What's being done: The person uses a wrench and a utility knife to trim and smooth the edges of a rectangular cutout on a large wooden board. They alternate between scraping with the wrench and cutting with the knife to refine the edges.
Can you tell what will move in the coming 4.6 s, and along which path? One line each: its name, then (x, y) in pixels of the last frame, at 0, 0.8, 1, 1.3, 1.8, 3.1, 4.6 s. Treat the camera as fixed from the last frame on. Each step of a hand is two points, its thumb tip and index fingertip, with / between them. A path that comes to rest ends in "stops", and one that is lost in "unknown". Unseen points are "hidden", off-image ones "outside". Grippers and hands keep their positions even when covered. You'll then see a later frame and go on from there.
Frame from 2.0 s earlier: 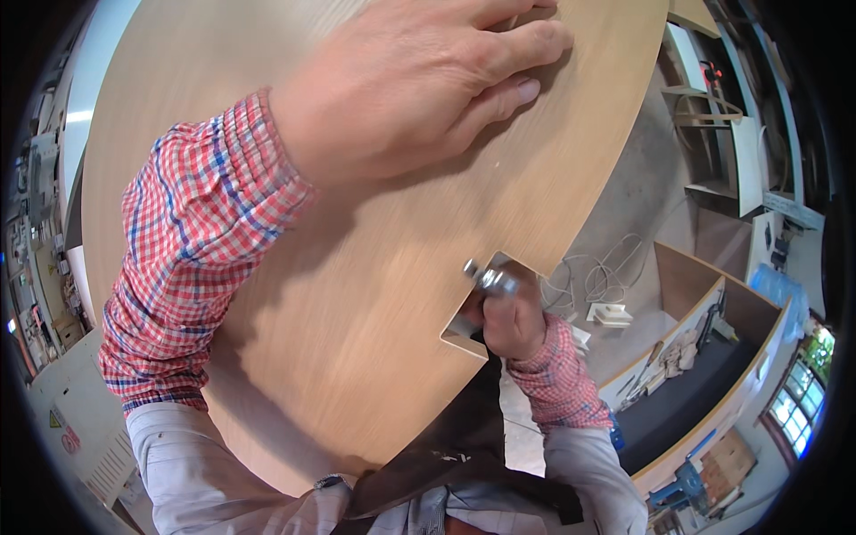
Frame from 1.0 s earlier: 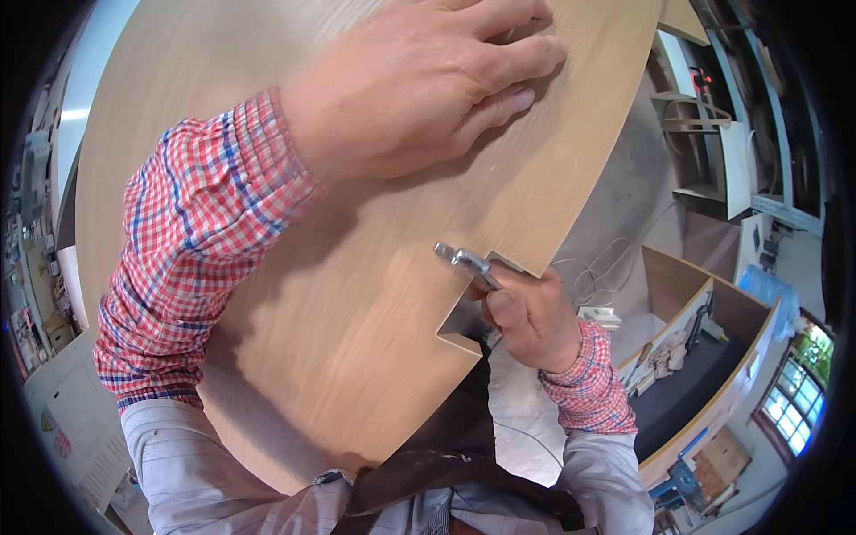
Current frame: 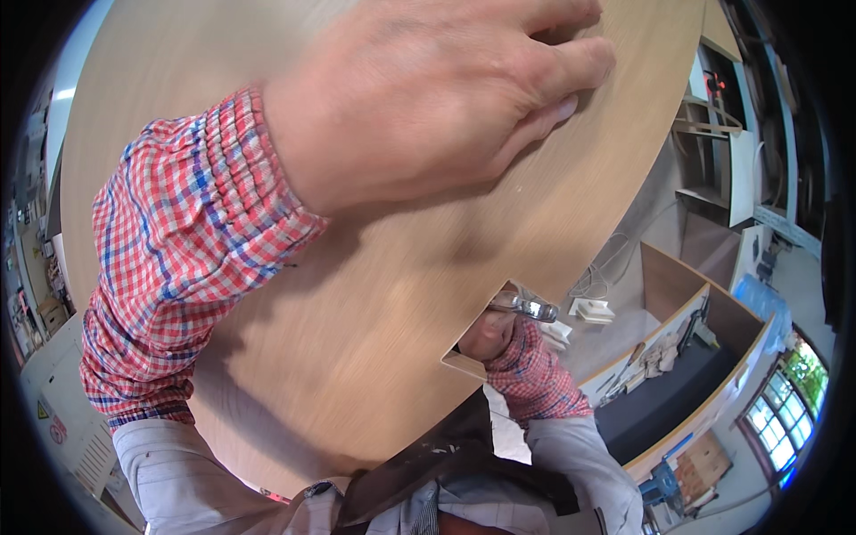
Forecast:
silver open-end wrench: (516, 308) (506, 288) (487, 304) (505, 283) (526, 277) (488, 285) (516, 276)
left hand: (561, 90)/(599, 46) (567, 95)/(599, 46) (565, 97)/(596, 44) (563, 99)/(596, 51) (583, 121)/(593, 88) (416, 178)/(477, 102) (444, 274)/(498, 159)
right hand: (481, 320)/(430, 276) (498, 300)/(474, 310) (475, 326)/(470, 326) (505, 302)/(492, 328) (533, 284)/(485, 323) (477, 304)/(458, 311) (510, 289)/(481, 324)

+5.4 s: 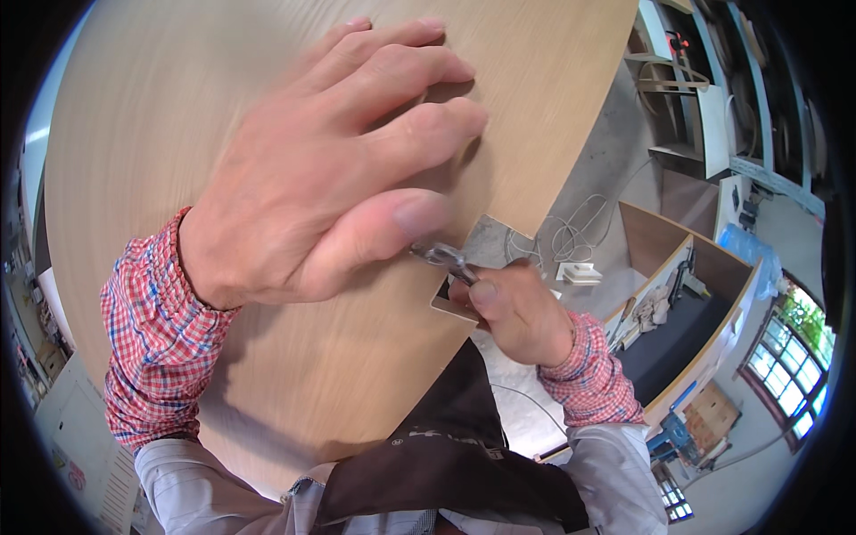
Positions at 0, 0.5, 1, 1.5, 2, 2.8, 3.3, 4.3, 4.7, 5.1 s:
silver open-end wrench: (459, 270) (468, 235) hidden hidden hidden (469, 267) (441, 251) (448, 283) (478, 262) (428, 238)
left hand: (417, 212)/(458, 108) (440, 277)/(468, 118) (540, 247)/(527, 171) (563, 257)/(516, 189) (571, 264)/(503, 201) (601, 257)/(556, 167) (482, 260)/(518, 197) (513, 269)/(504, 213) (544, 299)/(531, 204) (487, 284)/(559, 140)
right hand: (471, 276)/(471, 297) (466, 261)/(467, 275) (432, 252)/(407, 243) (440, 257)/(433, 228) (441, 261)/(450, 233) (454, 277)/(469, 269) (427, 247)/(434, 192) (436, 253)/(458, 216) (452, 258)/(490, 244) (419, 265)/(412, 236)

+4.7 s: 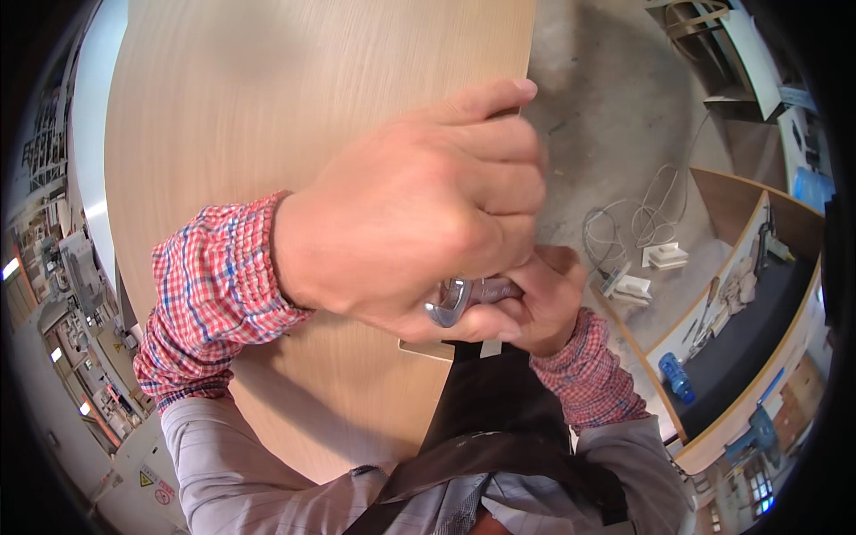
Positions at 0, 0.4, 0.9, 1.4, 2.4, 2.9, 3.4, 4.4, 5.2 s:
silver open-end wrench: (475, 293) (424, 277) hidden hidden (469, 284) (571, 229) (551, 248) (565, 267) (528, 265)
left hand: (513, 336)/(497, 233) (441, 328)/(500, 159) (495, 261)/(465, 217) (511, 248)/(468, 216) (426, 302)/(492, 179) (344, 193)/(392, 115) unknown
right hand: (445, 293)/(489, 272) (417, 304)/(411, 277) (432, 311)/(432, 299) (443, 305)/(460, 316) (454, 303)/(470, 284) (531, 251)/(516, 247) (500, 279)/(484, 218) (508, 290)/(488, 246) (477, 299)/(464, 270)

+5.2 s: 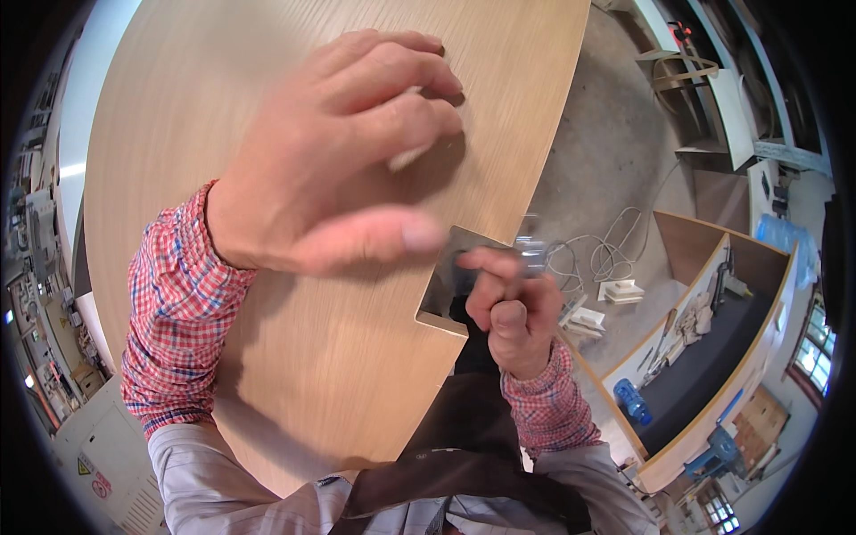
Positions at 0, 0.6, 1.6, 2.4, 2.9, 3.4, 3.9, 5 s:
silver open-end wrench: (530, 259) (447, 257) (541, 250) (500, 250) (452, 313) (459, 269) hidden (590, 329)
left hand: (433, 239)/(447, 118) (501, 297)/(498, 216) (551, 72)/(561, 137) (635, 2)/(574, 149) (580, 76)/(568, 108) (535, 134)/(553, 140) (543, 229)/(553, 179) (522, 351)/(530, 265)
right hand: (478, 288)/(464, 261) (452, 266)/(424, 215) (497, 289)/(479, 295) (477, 258)/(448, 280) (456, 309)/(462, 327) (446, 273)/(431, 269) (454, 284)/(442, 262) (589, 352)/(522, 369)

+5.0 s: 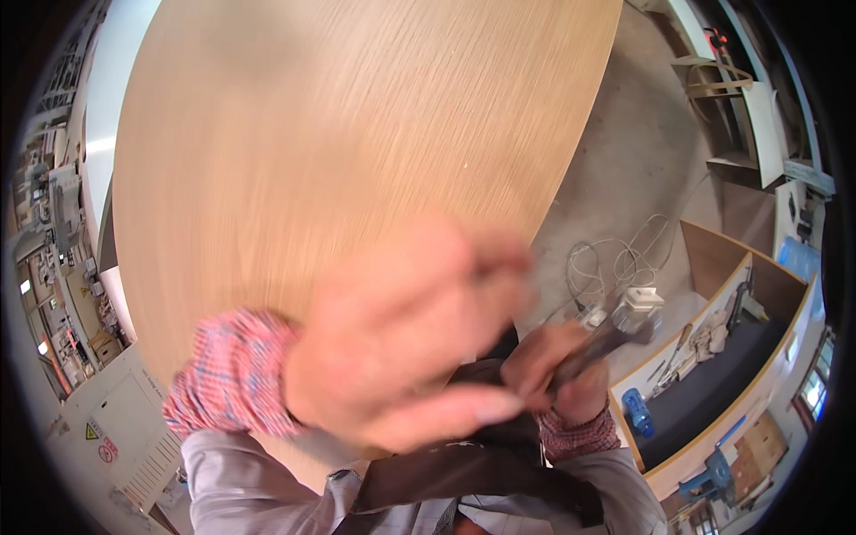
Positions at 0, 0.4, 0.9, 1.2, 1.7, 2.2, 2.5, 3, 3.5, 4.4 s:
silver open-end wrench: (595, 346) (563, 364) (489, 260) (491, 280) (515, 267) (483, 295) (505, 258) (536, 304) (522, 290) (472, 235)
left hand: (516, 372)/(536, 289) (474, 410)/(461, 401) (397, 140)/(397, 42) (402, 142)/(404, 45) (405, 149)/(395, 47) (399, 150)/(392, 56) (385, 171)/(375, 53) (514, 316)/(570, 217) (508, 289)/(548, 200) (417, 107)/(428, 23)
right hand: (590, 371)/(526, 377) (558, 381)/(484, 407) (487, 268)/(443, 263) (483, 278)/(443, 277) (487, 263)/(442, 251) (466, 277)/(424, 249) (506, 242)/(455, 294) (551, 281)/(475, 350) (536, 275)/(466, 342) (485, 243)/(438, 251)

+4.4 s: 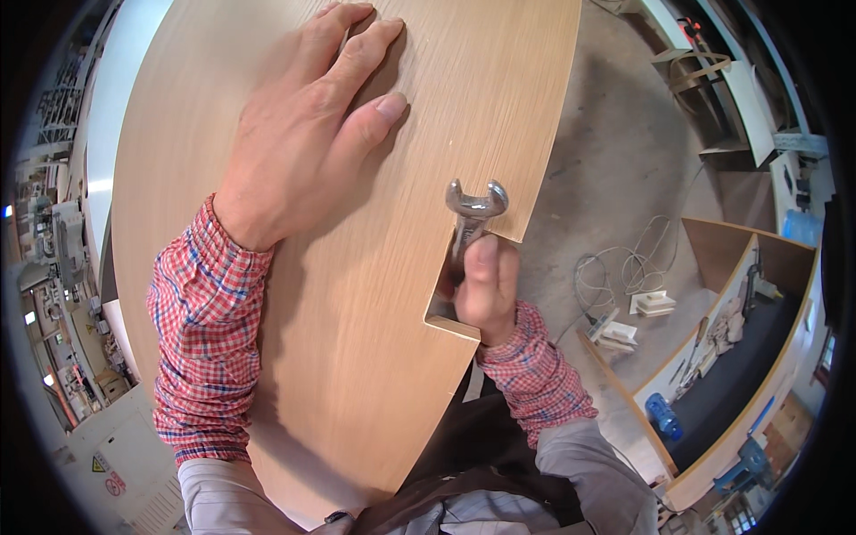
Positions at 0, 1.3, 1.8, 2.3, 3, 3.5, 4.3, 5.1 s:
silver open-end wrench: (465, 234) (459, 246) (465, 263) (461, 284) hidden hidden hidden (555, 257)
left hand: (394, 100)/(398, 22) (398, 105)/(405, 27) (410, 133)/(412, 37) (528, 347)/(538, 230) (566, 272)/(528, 240) (585, 270)/(518, 246) (570, 277)/(507, 258) (502, 268)/(562, 163)
right hand: (479, 239)/(432, 258) (455, 253)/(429, 256) (449, 274)/(428, 243) (452, 298)/(421, 239) (473, 300)/(444, 265) (475, 301)/(459, 289) (476, 303)/(471, 278) (509, 270)/(474, 267)

